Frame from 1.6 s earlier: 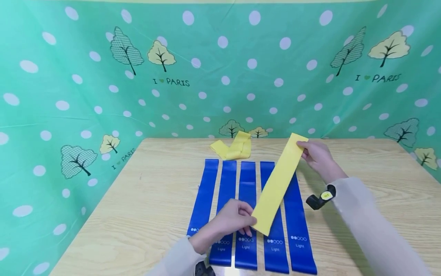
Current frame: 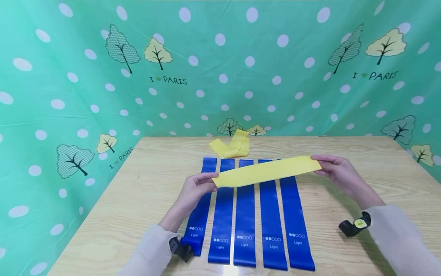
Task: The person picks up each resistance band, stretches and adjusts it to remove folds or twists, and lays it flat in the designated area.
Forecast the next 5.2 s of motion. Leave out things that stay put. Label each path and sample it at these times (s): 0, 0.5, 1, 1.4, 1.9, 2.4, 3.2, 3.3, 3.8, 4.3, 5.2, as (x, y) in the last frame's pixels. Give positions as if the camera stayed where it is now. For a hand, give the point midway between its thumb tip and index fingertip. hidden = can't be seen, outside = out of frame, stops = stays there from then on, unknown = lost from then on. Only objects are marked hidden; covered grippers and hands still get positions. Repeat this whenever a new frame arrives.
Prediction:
yellow resistance band: (267, 171) (266, 170) (267, 173) (270, 179) (278, 183) (292, 195) (314, 206) (315, 206) (318, 209) (318, 211) (317, 215)
left hand: (214, 181) (212, 178) (214, 181) (218, 170) (232, 152) (259, 143) (300, 153) (303, 155) (304, 161) (300, 162) (276, 153)
right hand: (314, 162) (314, 166) (315, 170) (318, 183) (322, 211) (317, 241) (325, 260) (326, 261) (328, 262) (337, 262) (325, 225)

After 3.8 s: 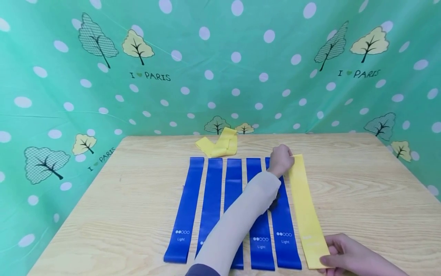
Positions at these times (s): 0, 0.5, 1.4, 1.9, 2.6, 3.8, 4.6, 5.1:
yellow resistance band: (305, 209) (305, 210) (307, 228) stops
yellow resistance band: (219, 146) (219, 146) (219, 146) (219, 146) (219, 146) (224, 140) (223, 137) (224, 136)
left hand: (291, 159) (287, 160) (264, 151) (238, 150) (215, 146) (221, 147) (221, 131) (221, 124)
right hand: (315, 260) (323, 260) (311, 223) (298, 209) (273, 180) (231, 147) (227, 139) (223, 139)

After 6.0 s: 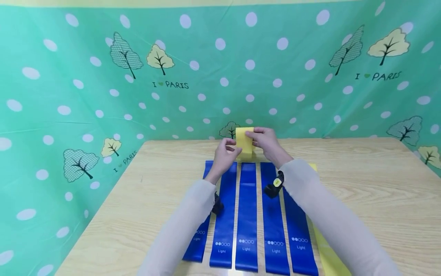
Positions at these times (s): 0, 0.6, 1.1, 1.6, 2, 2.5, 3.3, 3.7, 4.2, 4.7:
yellow resistance band: (244, 143) (253, 147) (261, 153) (263, 157) (265, 159) (269, 163) (276, 166) (282, 176) (288, 185) hidden
left hand: (237, 145) (249, 151) (258, 158) (257, 165) (258, 167) (267, 179) (274, 189) (281, 209) (283, 233) unknown
right hand: (245, 131) (253, 131) (260, 139) (266, 144) (267, 145) (268, 143) (277, 141) unknown

